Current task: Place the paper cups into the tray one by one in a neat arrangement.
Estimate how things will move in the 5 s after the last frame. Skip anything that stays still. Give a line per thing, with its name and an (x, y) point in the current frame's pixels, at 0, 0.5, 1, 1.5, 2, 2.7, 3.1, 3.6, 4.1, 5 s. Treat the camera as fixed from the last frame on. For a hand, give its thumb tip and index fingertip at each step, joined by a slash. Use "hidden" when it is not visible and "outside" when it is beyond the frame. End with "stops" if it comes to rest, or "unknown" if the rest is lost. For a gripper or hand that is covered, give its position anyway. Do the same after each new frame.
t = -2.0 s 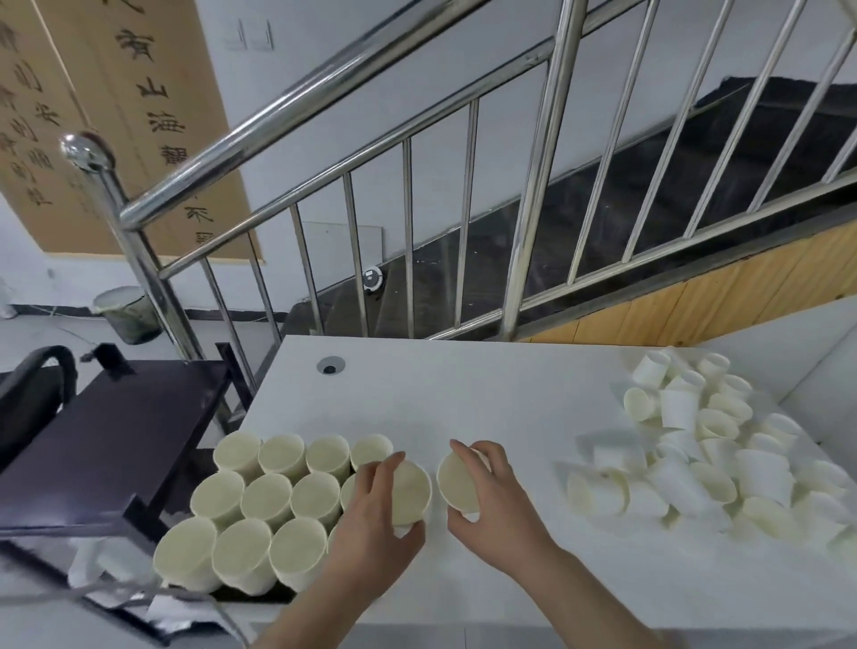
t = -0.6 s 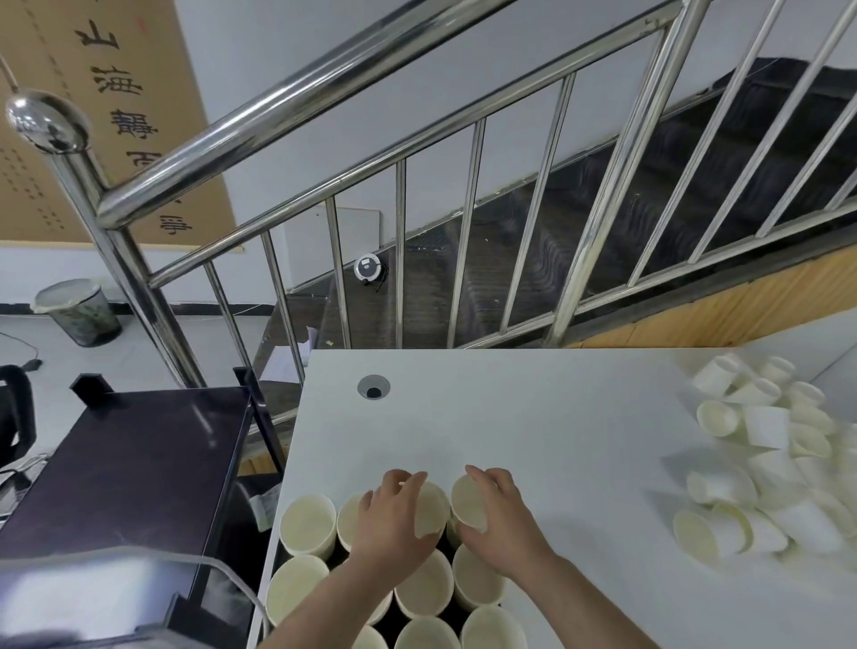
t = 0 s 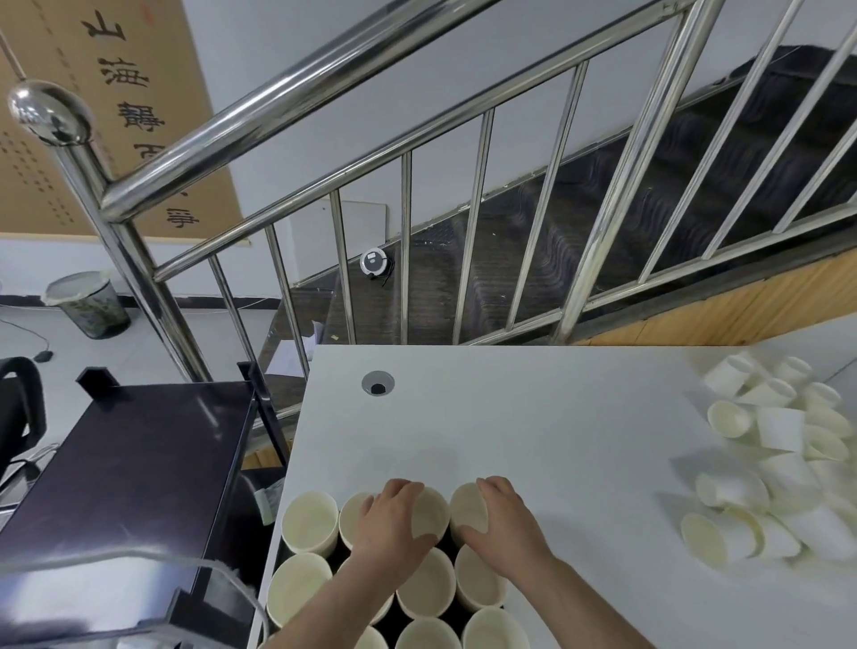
white paper cup: (781, 428) (781, 428) (781, 428) (781, 428) (781, 428) (790, 431) (791, 423) (742, 421) (708, 418) (752, 412)
white paper cup: (731, 419) (731, 419) (731, 419) (731, 419) (731, 419) (731, 419) (731, 419) (740, 421) (722, 429) (766, 415)
left hand: (435, 527)/(421, 473) (486, 515)/(476, 461) (754, 591)/(737, 521) (825, 541)/(805, 487) (786, 441)/(763, 406) (776, 435)/(748, 403) (813, 441)/(767, 392) (754, 437)/(722, 393) (716, 432)/(686, 389) (756, 435)/(731, 381)
right hand: (458, 517)/(477, 471) (521, 516)/(530, 459) (823, 597)/(818, 528) outside (820, 456)/(823, 414) (789, 418)/(796, 415) (800, 439)/(808, 438) (791, 429)/(763, 400) (755, 425)/(714, 396) (782, 423)/(775, 375)

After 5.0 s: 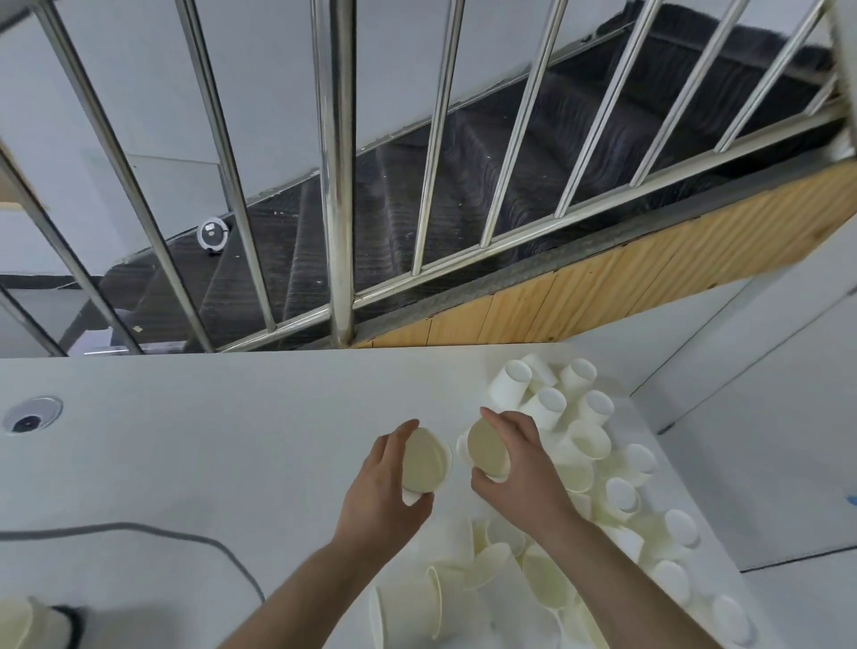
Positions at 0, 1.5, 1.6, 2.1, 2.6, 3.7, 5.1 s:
white paper cup: (422, 463) outside outside outside outside outside hidden
white paper cup: (485, 448) outside outside outside outside outside hidden
left hand: (431, 490)/(415, 418) outside outside outside outside outside (504, 547)/(495, 495)
right hand: (475, 468)/(482, 405) outside outside outside outside outside (542, 573)/(552, 517)

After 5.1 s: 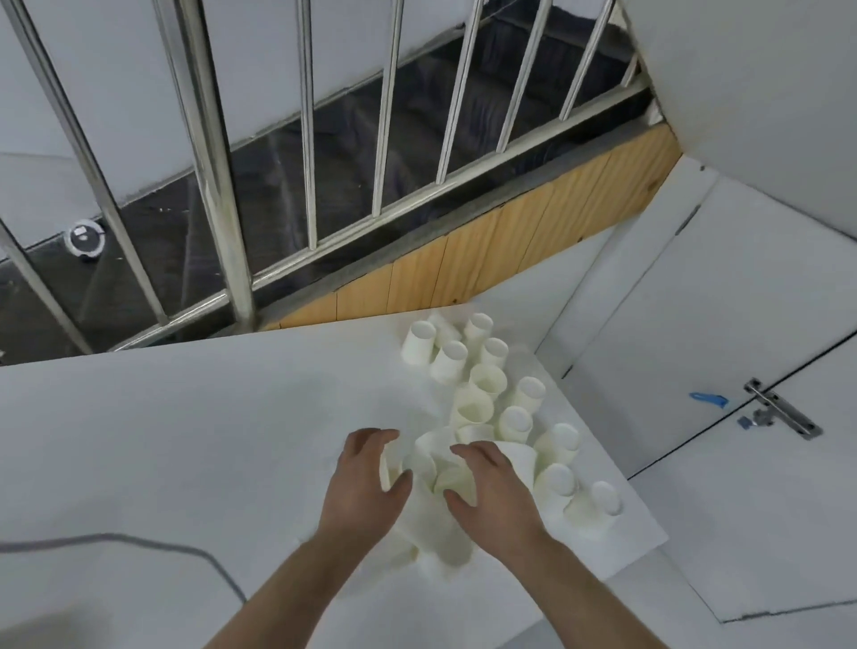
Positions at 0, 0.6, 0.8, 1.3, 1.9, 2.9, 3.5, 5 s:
white paper cup: (419, 343) (419, 343) (414, 344) (393, 343) (370, 382) (380, 362) (372, 393) (326, 438)
white paper cup: (449, 361) (449, 361) (449, 361) (449, 361) (444, 357) (411, 352) (412, 381) (390, 412)
left hand: (408, 468)/(397, 426) (389, 374)/(373, 345) (380, 369)/(363, 342) (390, 359)/(360, 332) (383, 382)/(365, 344) (402, 367)/(373, 324) (396, 398)/(371, 355) (349, 456)/(323, 395)
right hand: (444, 485)/(451, 438) (422, 352)/(421, 326) (414, 339)/(410, 315) (402, 320)/(396, 316) (437, 354)/(439, 331) (401, 333)/(397, 333) (430, 375)/(416, 371) (382, 439)/(382, 365)

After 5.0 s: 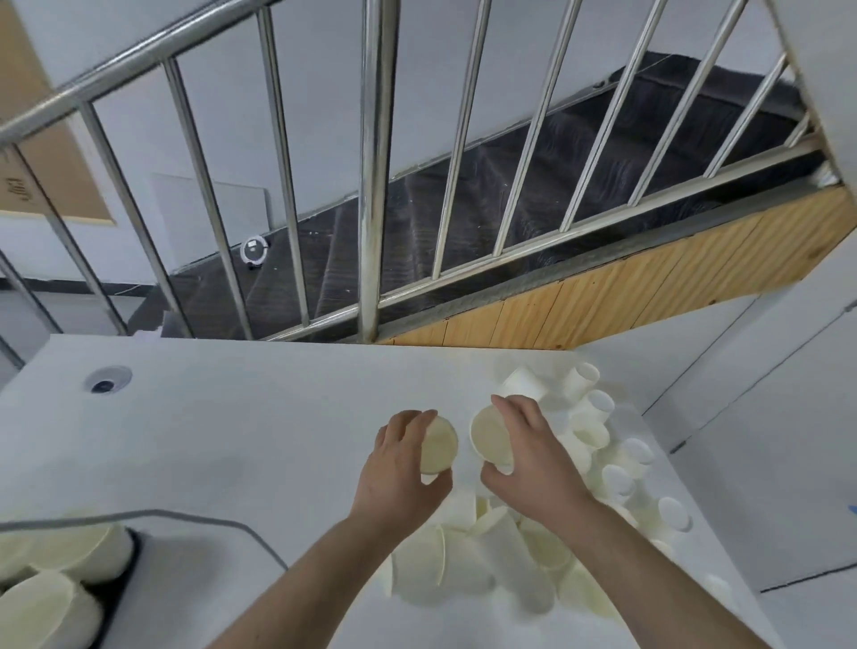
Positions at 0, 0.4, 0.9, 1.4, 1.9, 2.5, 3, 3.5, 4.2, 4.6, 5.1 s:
white paper cup: (434, 446) (314, 564) (61, 636) outside outside outside outside stops
white paper cup: (493, 436) (397, 543) (155, 615) outside outside (32, 611) stops
left hand: (451, 468)/(437, 406) (325, 597)/(315, 507) outside/(63, 577) outside outside outside outside (164, 610)/(181, 531) (451, 561)/(451, 498) (502, 459)/(491, 420) (490, 412)/(478, 383)
right hand: (483, 459)/(492, 391) (385, 577)/(391, 477) outside/(149, 539) outside outside/(11, 546) outside/(41, 587) outside/(44, 560) (204, 614)/(252, 528) (500, 579)/(518, 512) (541, 486)/(551, 441) (529, 406)/(538, 378)

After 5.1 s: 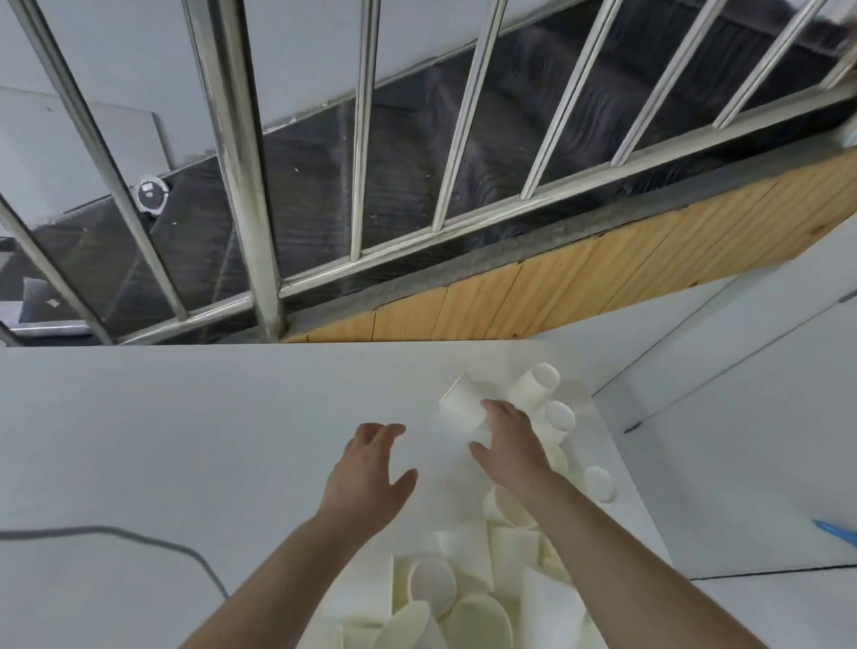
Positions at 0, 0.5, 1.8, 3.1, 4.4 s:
white paper cup: (465, 401) (452, 408) outside (277, 642) outside
white paper cup: (408, 630) hidden (423, 628) (403, 605) outside
left hand: (415, 462)/(403, 417) (397, 455)/(383, 417) outside/(292, 605) outside/(275, 582) outside
right hand: (471, 437)/(485, 396) (453, 422)/(464, 389) outside/(422, 569) outside/(397, 560) outside

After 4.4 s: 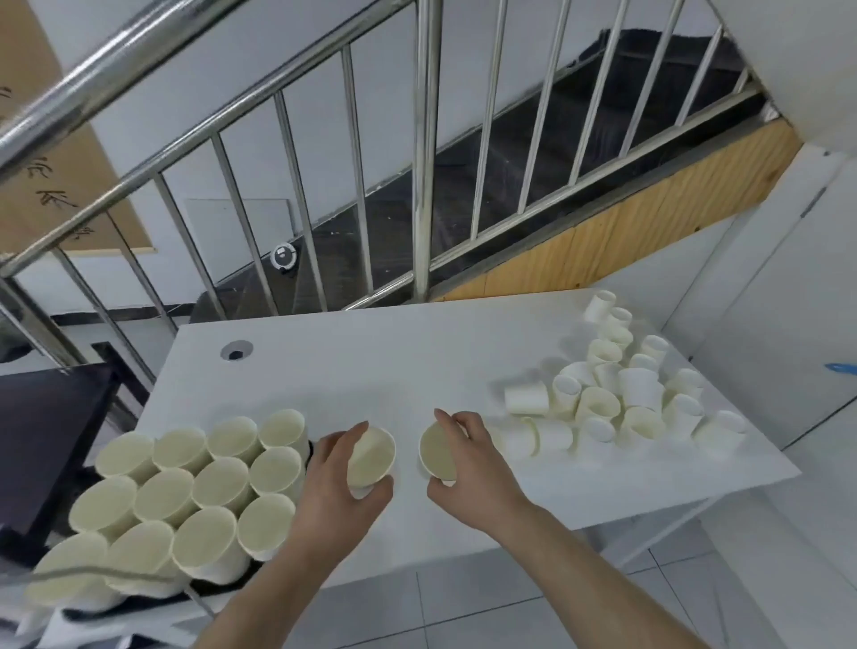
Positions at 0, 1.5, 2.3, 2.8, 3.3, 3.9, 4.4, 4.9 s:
white paper cup: (368, 459) (95, 499) (101, 499) (97, 503) (94, 506) (94, 506) hidden hidden
white paper cup: (441, 452) (145, 493) (143, 496) (155, 496) (155, 496) (155, 496) hidden hidden
left hand: (387, 478)/(366, 421) (102, 504)/(80, 457) (108, 498)/(97, 460) (133, 481)/(122, 444) (186, 489)/(173, 453) (421, 468)/(409, 429) (524, 423)/(512, 391) (535, 391)/(526, 364)
right hand: (431, 474)/(437, 404) (115, 512)/(147, 450) (131, 497)/(160, 454) (155, 489)/(171, 445) (208, 495)/(222, 451) (455, 469)/(460, 423) (548, 425)/(546, 385) (568, 393)/(559, 366)

